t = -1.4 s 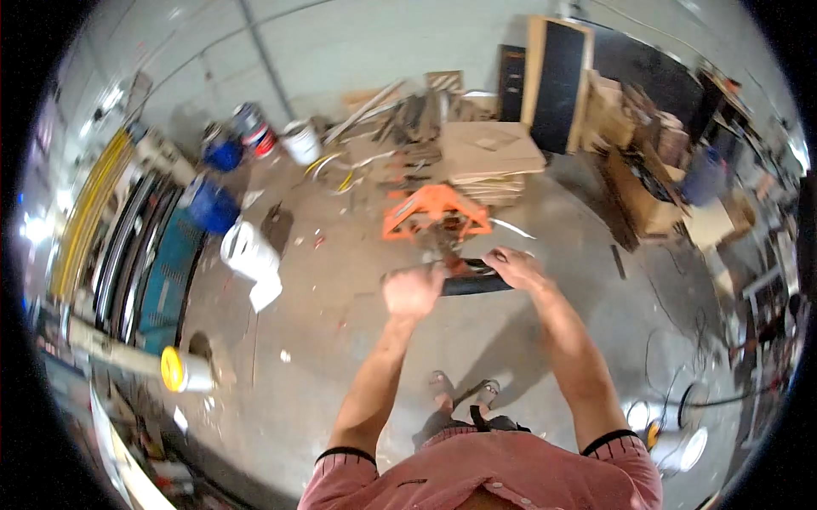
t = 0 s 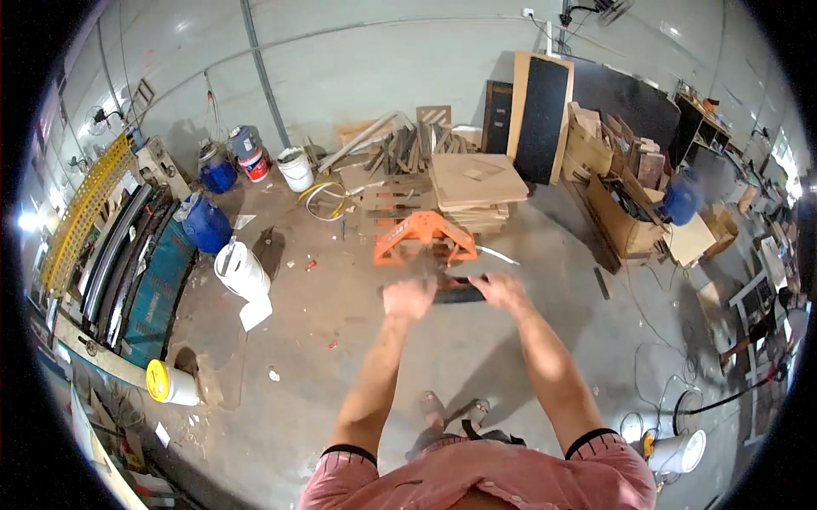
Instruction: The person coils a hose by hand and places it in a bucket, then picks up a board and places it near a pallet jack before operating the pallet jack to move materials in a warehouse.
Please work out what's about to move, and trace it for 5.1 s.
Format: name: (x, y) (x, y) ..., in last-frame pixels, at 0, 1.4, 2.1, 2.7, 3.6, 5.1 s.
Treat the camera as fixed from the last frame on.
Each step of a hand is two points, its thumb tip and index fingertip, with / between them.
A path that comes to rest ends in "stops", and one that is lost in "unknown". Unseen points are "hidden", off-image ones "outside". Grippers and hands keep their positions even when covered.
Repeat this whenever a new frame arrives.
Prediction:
orange pallet jack: (426, 242) (454, 264) (447, 335) (473, 394) (493, 440) (453, 501)
wooden pallet loaded with boards and wood scraps: (438, 182) (438, 182) (462, 267) (481, 317) (514, 377) (467, 478)
left hand: (434, 287)/(421, 293) (443, 353)/(430, 362) (447, 457)/(437, 455) (471, 509)/(469, 498) outside outside
right hand: (473, 288)/(482, 285) (477, 355)/(477, 352) (491, 451)/(492, 444) (522, 488)/(541, 481) (528, 499)/(522, 490) outside

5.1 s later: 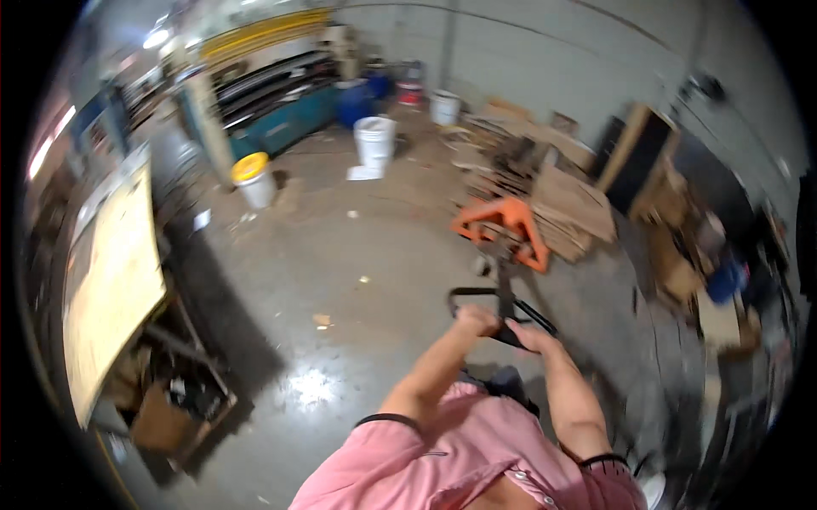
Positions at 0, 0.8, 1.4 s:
orange pallet jack: (503, 233) (601, 354) hidden
wooden pallet loaded with boards and wood scraps: (534, 189) (675, 297) hidden
left hand: (489, 326)/(486, 327) (549, 503)/(519, 498) unknown
right hand: (511, 321)/(516, 341) (569, 501)/(574, 504) unknown

